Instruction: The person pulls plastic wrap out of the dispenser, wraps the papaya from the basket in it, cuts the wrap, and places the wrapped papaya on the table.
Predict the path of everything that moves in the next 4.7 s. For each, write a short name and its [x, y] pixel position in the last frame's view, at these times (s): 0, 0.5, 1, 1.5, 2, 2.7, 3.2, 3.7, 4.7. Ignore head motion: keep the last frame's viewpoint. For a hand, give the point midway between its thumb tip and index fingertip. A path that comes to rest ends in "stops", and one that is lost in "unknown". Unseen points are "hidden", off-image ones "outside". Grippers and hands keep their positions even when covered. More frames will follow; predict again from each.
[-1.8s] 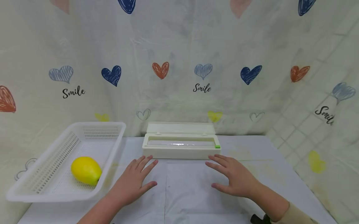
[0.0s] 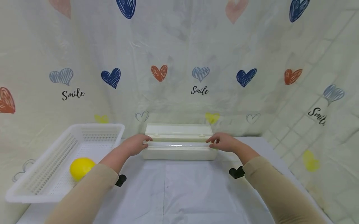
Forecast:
left hand: [154, 144] [155, 146] [156, 142] [156, 139] [156, 140] [156, 141] [157, 141] [157, 140] [156, 137]
right hand: [212, 145] [212, 146] [213, 147] [210, 147] [211, 144] [209, 142] [209, 141] [209, 139] [213, 135]

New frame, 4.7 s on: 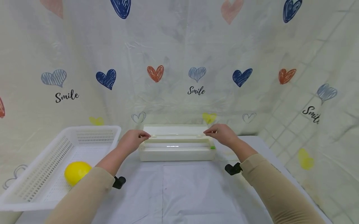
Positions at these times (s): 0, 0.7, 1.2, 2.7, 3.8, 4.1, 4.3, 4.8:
clear plastic wrap sheet: [177, 141] [176, 139] [176, 137] [177, 132] [178, 130] [179, 130] [179, 131] [179, 138]
left hand: [153, 138] [151, 136] [150, 134] [148, 126] [147, 122] [145, 123] [145, 126] [143, 136]
right hand: [210, 135] [211, 133] [213, 130] [216, 120] [222, 117] [224, 118] [225, 120] [230, 133]

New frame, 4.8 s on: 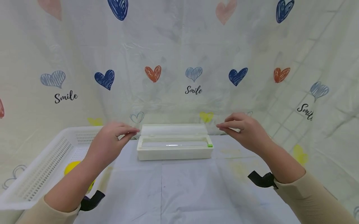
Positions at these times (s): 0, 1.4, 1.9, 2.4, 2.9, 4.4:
clear plastic wrap sheet: [176, 136] [177, 176] [177, 180] stops
left hand: [141, 134] [146, 209] [147, 212] [149, 212] [148, 210] [84, 171]
right hand: [226, 130] [221, 206] [219, 210] [216, 208] [214, 202] [218, 145]

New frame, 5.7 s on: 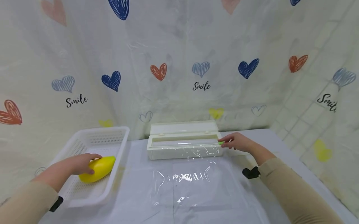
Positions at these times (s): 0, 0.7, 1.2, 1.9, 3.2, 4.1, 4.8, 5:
yellow papaya: [97, 169] [99, 167] [100, 162] [112, 144] [181, 172] [186, 169] [185, 168] [184, 168]
left hand: [102, 167] [105, 166] [106, 159] [116, 143] [182, 171] [187, 170] [184, 168] [179, 169]

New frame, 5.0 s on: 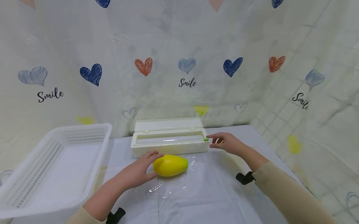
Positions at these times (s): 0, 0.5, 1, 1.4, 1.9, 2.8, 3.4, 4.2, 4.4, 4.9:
yellow papaya: [170, 166] [170, 166] [170, 166] [170, 166] [170, 166] [170, 166] [170, 159] stops
clear plastic wrap sheet: [173, 176] [173, 176] [173, 176] [174, 175] [174, 175] [173, 165] [171, 158] stops
left hand: [165, 166] [148, 190] [144, 204] [145, 201] [145, 194] [145, 169] [146, 159] stops
right hand: [213, 143] [212, 168] [215, 194] [215, 196] [216, 191] [212, 165] [207, 152] [205, 153] stops

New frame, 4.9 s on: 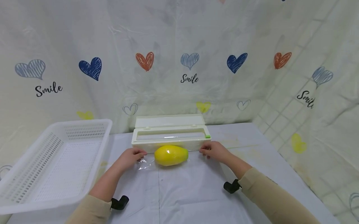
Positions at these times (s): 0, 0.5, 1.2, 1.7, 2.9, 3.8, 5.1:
left hand: [150, 156] [148, 156] [144, 150] [164, 161] [172, 158] [170, 158] [169, 154]
right hand: [205, 153] [208, 150] [212, 150] [190, 153] [184, 157] stops

